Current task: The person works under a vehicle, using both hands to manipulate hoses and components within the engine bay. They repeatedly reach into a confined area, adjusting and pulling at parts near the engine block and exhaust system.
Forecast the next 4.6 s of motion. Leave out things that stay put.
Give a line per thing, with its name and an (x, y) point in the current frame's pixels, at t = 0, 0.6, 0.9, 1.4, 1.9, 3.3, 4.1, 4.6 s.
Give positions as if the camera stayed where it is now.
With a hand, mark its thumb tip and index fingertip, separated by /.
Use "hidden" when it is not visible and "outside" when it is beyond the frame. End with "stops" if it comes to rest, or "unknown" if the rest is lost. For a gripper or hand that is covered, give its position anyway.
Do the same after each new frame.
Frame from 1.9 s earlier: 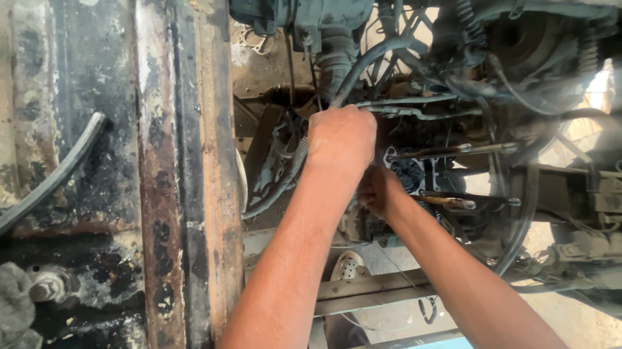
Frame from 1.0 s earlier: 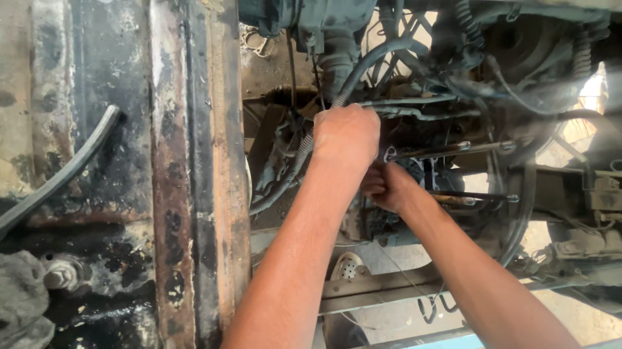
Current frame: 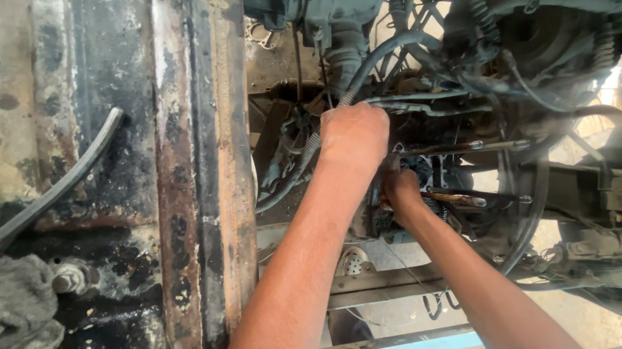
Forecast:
left hand: (371, 133)/(372, 128) (378, 142)/(372, 133) (369, 133)/(369, 131) (373, 135)/(369, 128) (366, 134)/(366, 130) (392, 139)/(390, 129) (390, 136)/(392, 127) (385, 144)/(389, 133)
right hand: (385, 173)/(382, 183) (387, 160)/(381, 173) (381, 171)/(374, 179) (387, 162)/(379, 173) (381, 163)/(386, 168) (568, 109)/(575, 106) (579, 101)/(580, 103) (568, 106)/(571, 107)

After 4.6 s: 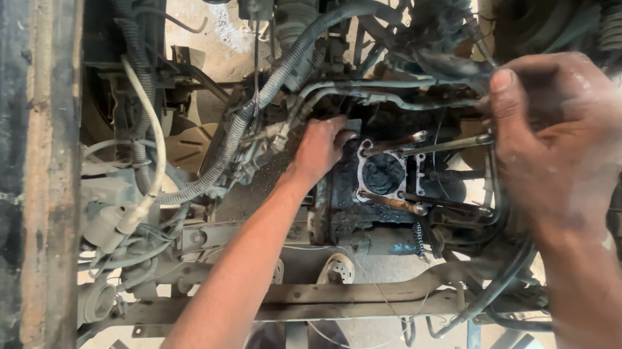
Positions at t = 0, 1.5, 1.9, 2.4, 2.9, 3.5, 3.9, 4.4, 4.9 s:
small flat metal scraper blade: (353, 126) (360, 126) (353, 123) (340, 116) (344, 133) (354, 125) (350, 119) (356, 126) (362, 118)
right hand: (500, 74)/(508, 77) (487, 82)/(493, 77) (489, 83)/(495, 84) (477, 91)/(484, 89) (476, 87)/(482, 87) (480, 83)/(486, 83) (484, 84)/(489, 85) (485, 86)/(491, 90) (489, 78)/(494, 85)

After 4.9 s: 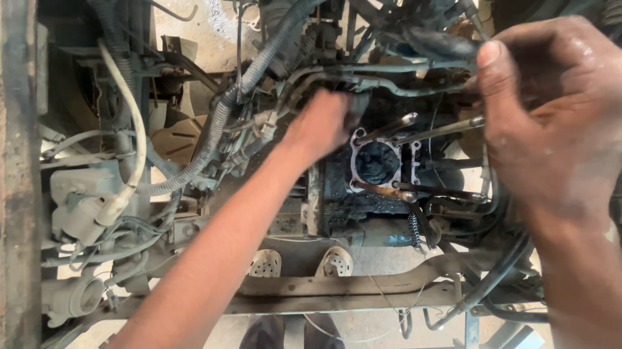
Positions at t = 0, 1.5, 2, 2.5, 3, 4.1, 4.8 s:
small flat metal scraper blade: (359, 104) (356, 118) (363, 108) (366, 104) (364, 118) hidden hidden
left hand: (345, 129)/(352, 121) (341, 134)/(347, 123) (343, 131)/(352, 125) (345, 129)/(351, 120) (349, 142)/(353, 129) (352, 139)/(354, 136) (346, 150)/(341, 139)
right hand: (489, 49)/(494, 58) (500, 43)/(504, 54) (502, 45)/(505, 55) (499, 47)/(504, 56) (495, 47)/(498, 55) (502, 47)/(509, 51) (500, 44)/(502, 52)

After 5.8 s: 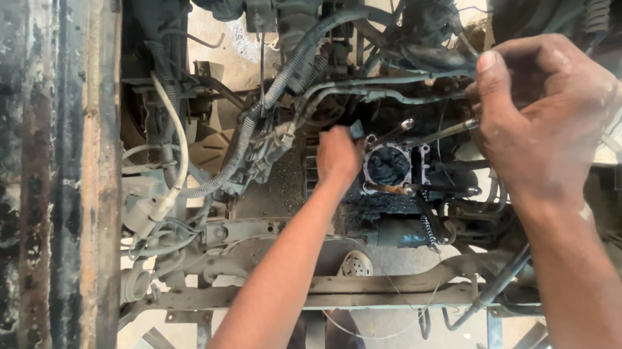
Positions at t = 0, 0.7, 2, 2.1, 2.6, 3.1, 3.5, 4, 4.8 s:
small flat metal scraper blade: (357, 129) (364, 128) (341, 150) (340, 152) (351, 160) (348, 174) (357, 180) (353, 183) (362, 161)
left hand: (364, 142)/(353, 139) (358, 143)/(359, 135) (335, 181)/(335, 165) (333, 166)/(332, 153) (351, 174)/(349, 166) (348, 181)/(349, 173) (349, 186)/(354, 176) (349, 179)/(353, 167) (358, 176)/(357, 167)
right hand: (490, 53)/(491, 67) (497, 54)/(501, 61) (517, 56)/(504, 61) (511, 57)/(502, 60) (505, 69)/(500, 72) (493, 71)/(488, 78) (496, 69)/(490, 69) (490, 69)/(487, 77) (476, 71)/(474, 79)

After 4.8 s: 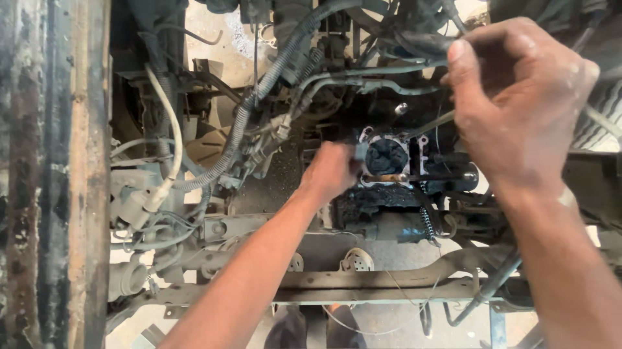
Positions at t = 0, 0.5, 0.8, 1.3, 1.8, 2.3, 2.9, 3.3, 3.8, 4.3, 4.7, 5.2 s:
small flat metal scraper blade: (361, 152) (360, 157) (360, 160) (361, 179) (349, 178) (354, 167) (354, 172) (348, 155) (344, 159) (337, 168) (341, 165) hidden
left hand: (357, 167)/(356, 159) (356, 177)/(356, 172) (359, 176)/(360, 171) (352, 190)/(359, 179) (345, 185)/(344, 172) (348, 181)/(353, 173) (344, 182)/(348, 177) (343, 174)/(342, 162) (340, 173)/(343, 164) (332, 177)/(340, 168) (334, 175)/(338, 164) (325, 181)/(329, 169)
right hand: (467, 49)/(465, 58) (461, 49)/(461, 58) (463, 51)/(460, 62) (461, 56)/(462, 63) (485, 50)/(476, 49) (464, 59)/(463, 63) (398, 83)/(403, 83) (401, 84)/(409, 82) (409, 79)/(414, 79) (419, 72)/(421, 72) (415, 75)/(418, 75) (310, 159)/(317, 154)

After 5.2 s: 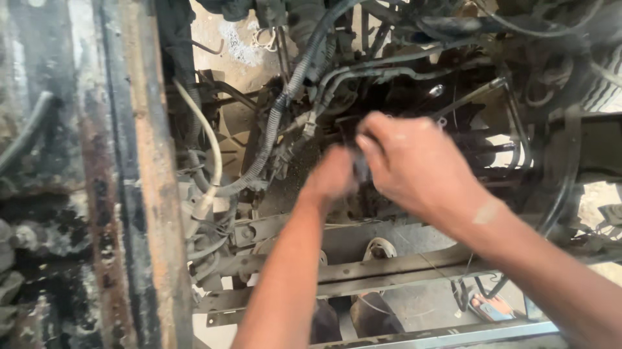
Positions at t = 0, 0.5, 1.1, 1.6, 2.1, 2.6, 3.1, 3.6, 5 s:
small flat metal scraper blade: hidden hidden (375, 180) (372, 188) (360, 195) (361, 195) hidden hidden hidden
grey cloth rag: (8, 286) (8, 286) (8, 286) (8, 286) (8, 286) (8, 286) outside outside (317, 158)
left hand: (357, 177)/(359, 165) (351, 186)/(359, 180) (372, 183)/(369, 184) (371, 192)/(366, 195) (346, 169)/(343, 184) (310, 207)/(303, 205) (138, 180)/(113, 183) (207, 166)/(212, 169) (303, 129)/(308, 160)
right hand: (367, 154)/(372, 150) (374, 173)/(363, 192) (378, 185)/(370, 189) (374, 195)/(371, 204) (363, 194)/(362, 202) (370, 194)/(374, 202) (358, 193)/(360, 181) (368, 190)/(368, 178) (369, 244)/(365, 241)

